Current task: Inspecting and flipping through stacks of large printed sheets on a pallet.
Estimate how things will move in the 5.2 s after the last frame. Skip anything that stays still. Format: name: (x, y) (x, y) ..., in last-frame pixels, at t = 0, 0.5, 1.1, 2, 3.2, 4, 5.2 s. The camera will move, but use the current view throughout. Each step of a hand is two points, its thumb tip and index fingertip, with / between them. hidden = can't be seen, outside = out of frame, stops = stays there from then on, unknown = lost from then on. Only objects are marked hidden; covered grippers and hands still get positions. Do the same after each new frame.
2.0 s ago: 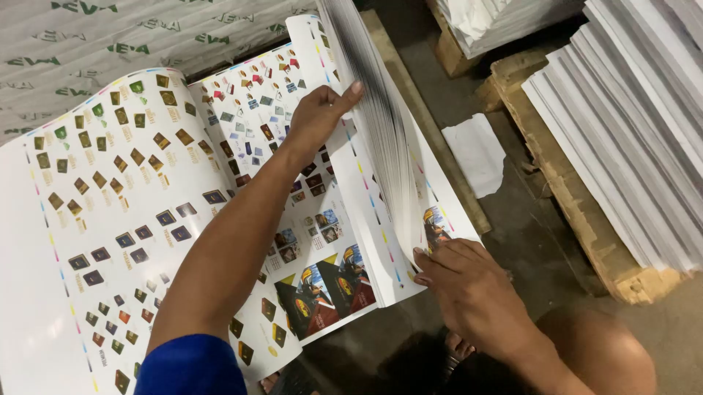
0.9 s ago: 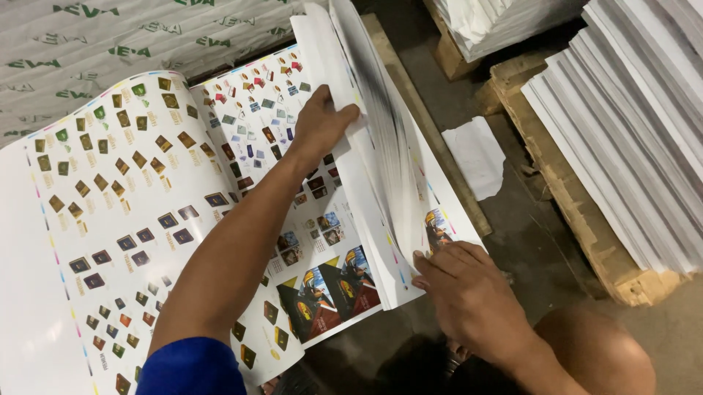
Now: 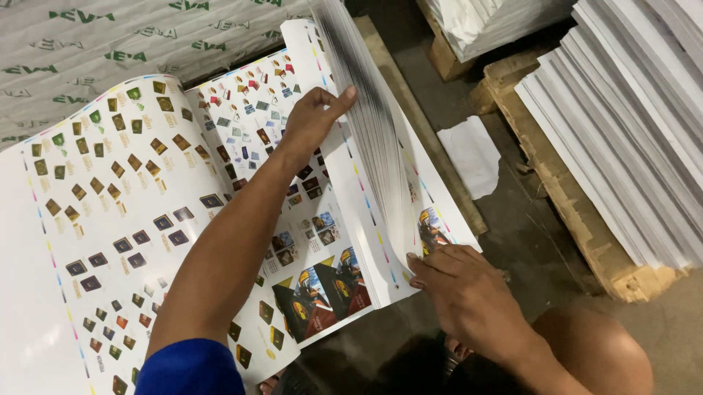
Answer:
left hand: (350, 91)/(338, 116) (353, 94)/(339, 114) (341, 101)/(334, 113) (335, 81)/(344, 114) (346, 107)/(346, 102) (329, 79)/(337, 115) (349, 95)/(331, 110)

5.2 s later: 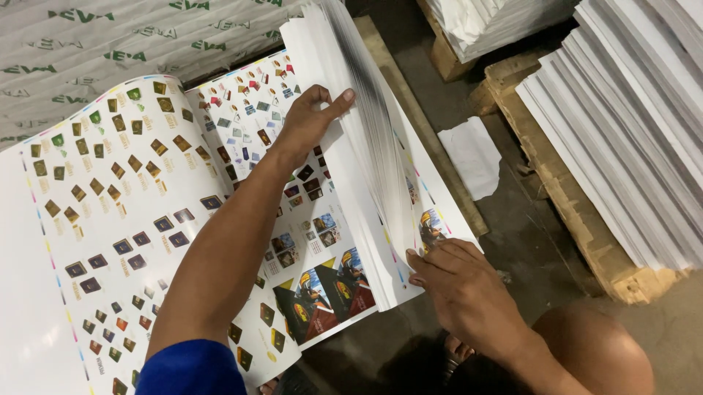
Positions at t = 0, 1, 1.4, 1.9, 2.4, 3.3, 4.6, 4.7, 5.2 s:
left hand: (348, 95)/(330, 110) (323, 77)/(343, 106) (340, 86)/(334, 109) (347, 91)/(333, 107) (340, 110)/(329, 92) (344, 88)/(327, 116) (339, 110)/(312, 71) (335, 110)/(336, 76) (336, 82)/(327, 112)
right hand: (417, 283)/(408, 260) (435, 284)/(412, 263) (422, 288)/(410, 267) (424, 286)/(410, 263) (420, 271)/(430, 243) (419, 288)/(405, 262) (433, 260)/(443, 245) (445, 251)/(461, 238) (419, 292)/(406, 267)

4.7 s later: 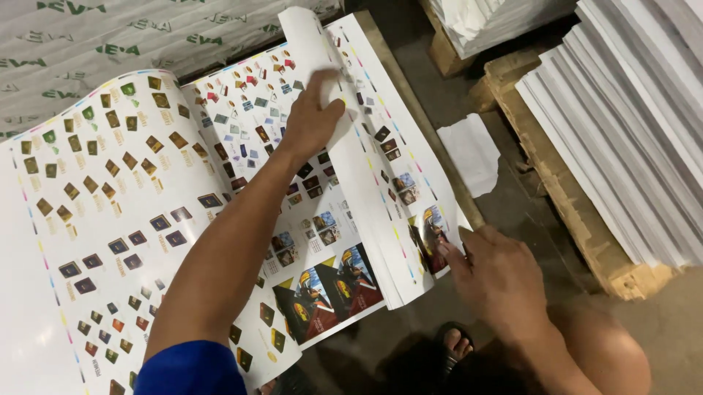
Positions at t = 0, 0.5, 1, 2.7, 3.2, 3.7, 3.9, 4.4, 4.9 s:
bunch of large printed sheets: (365, 165) (368, 163) (368, 163) (336, 176) stops
paper scrap with green logos: hidden hidden hidden hidden hidden hidden (479, 303) (399, 359) (259, 369)
left hand: (337, 108)/(337, 73) (338, 79)/(329, 110) (351, 89)/(330, 104) unknown
right hand: (446, 250)/(462, 236) (420, 290)/(407, 265) (421, 291)/(408, 266) (539, 207)/(539, 180) (483, 219)/(488, 214) (495, 250)/(492, 243) (513, 266)/(501, 254) (440, 321)/(435, 329) (366, 338)/(332, 348)

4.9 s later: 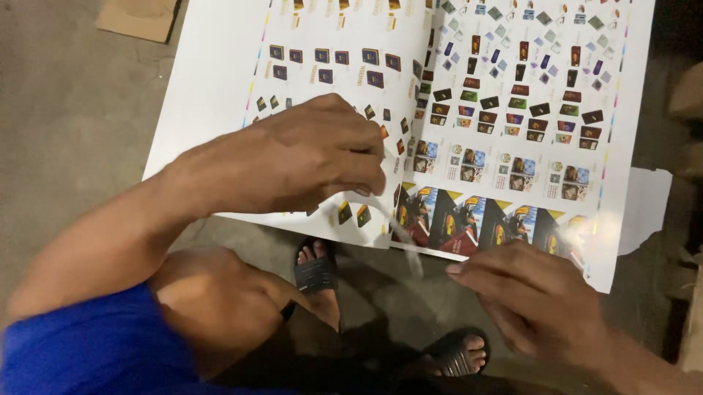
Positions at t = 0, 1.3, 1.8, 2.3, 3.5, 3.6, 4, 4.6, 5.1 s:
bunch of large printed sheets: (516, 121) (516, 121) (516, 121) (516, 121) (516, 121) (516, 121) (516, 121) (551, 134) (568, 135)
paper scrap with green logos: (401, 236) (392, 173) (442, 194) (460, 230) (419, 271) stops
left hand: (363, 192)/(363, 189) (330, 175)/(402, 171) (340, 204)/(412, 150) (436, 219)/(446, 190) (441, 227)/(442, 204) (462, 219)/(464, 198) (576, 166)/(575, 147) (551, 138)/(548, 127) (551, 131)/(554, 122)
right hand: (483, 287)/(457, 270) (412, 272)/(399, 216) (454, 277)/(431, 221) (442, 286)/(431, 252) (606, 306)/(625, 270) (631, 313)/(664, 290) (615, 292)/(632, 290) (639, 280)/(649, 291) (644, 289)/(640, 305)

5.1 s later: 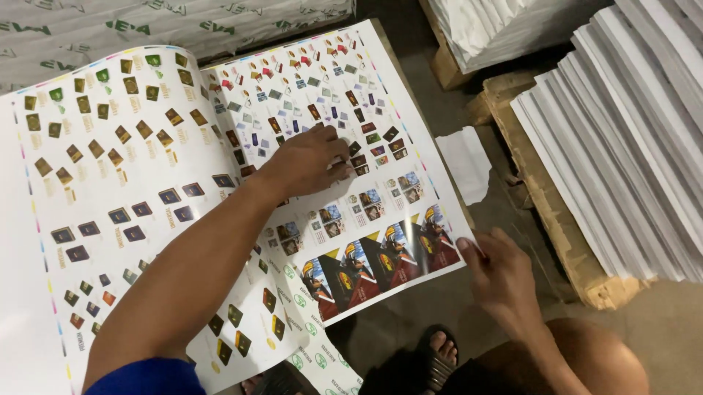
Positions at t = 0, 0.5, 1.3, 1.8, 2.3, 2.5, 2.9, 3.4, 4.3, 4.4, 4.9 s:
bunch of large printed sheets: (346, 170) (365, 170) (345, 170) (340, 175) (359, 167) (356, 171) (393, 155) (388, 151) (386, 146) stops
left hand: (341, 167)/(339, 159) (342, 164)/(340, 157) (344, 158)/(341, 151) (346, 160)/(334, 163) (350, 125)/(349, 144) (347, 118)/(352, 133) (335, 90)/(357, 123) (332, 87)/(354, 112) (341, 100)/(359, 126) (345, 103)/(352, 117) (364, 116)/(347, 132)
right hand: (460, 247)/(467, 259) (443, 245)/(443, 234) (443, 253)/(443, 242) (441, 250)/(444, 241) (433, 260)/(434, 242) (438, 254)/(442, 234) (425, 274)/(414, 247) (421, 282)/(414, 256) (422, 285)/(412, 262) (422, 285)/(412, 265) (414, 285)/(409, 262)

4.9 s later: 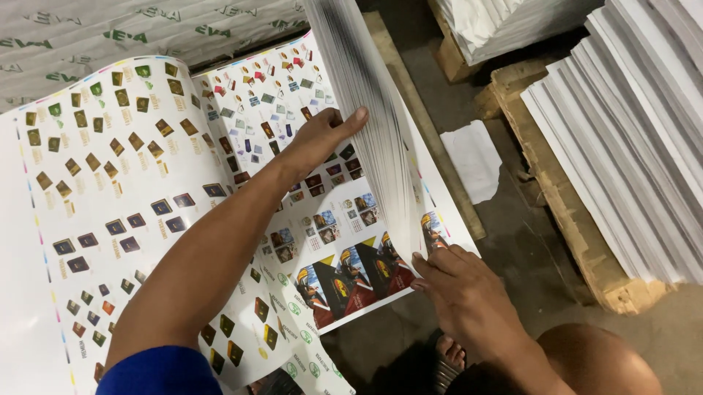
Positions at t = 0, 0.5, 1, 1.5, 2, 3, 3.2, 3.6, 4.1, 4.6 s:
bunch of large printed sheets: (384, 143) (385, 142) (384, 138) (384, 143) (362, 159) (375, 156) (374, 156) (377, 156) (363, 166) (366, 167)
left hand: (362, 114)/(348, 130) (363, 115)/(346, 122) (364, 115)/(351, 134) (362, 116)/(352, 127) (345, 131)/(325, 65) (351, 97)/(332, 92) (351, 97)/(335, 94) (352, 100)/(342, 94) (334, 115)/(307, 80) (349, 122)/(340, 86)
right hand: (418, 287)/(413, 263) (422, 285)/(416, 264) (426, 284)/(418, 262) (425, 283)/(420, 259) (444, 252)/(463, 257) (414, 283)/(408, 260) (416, 283)/(408, 260) (417, 282)/(409, 261) (418, 275)/(429, 246) (460, 249)/(463, 239)

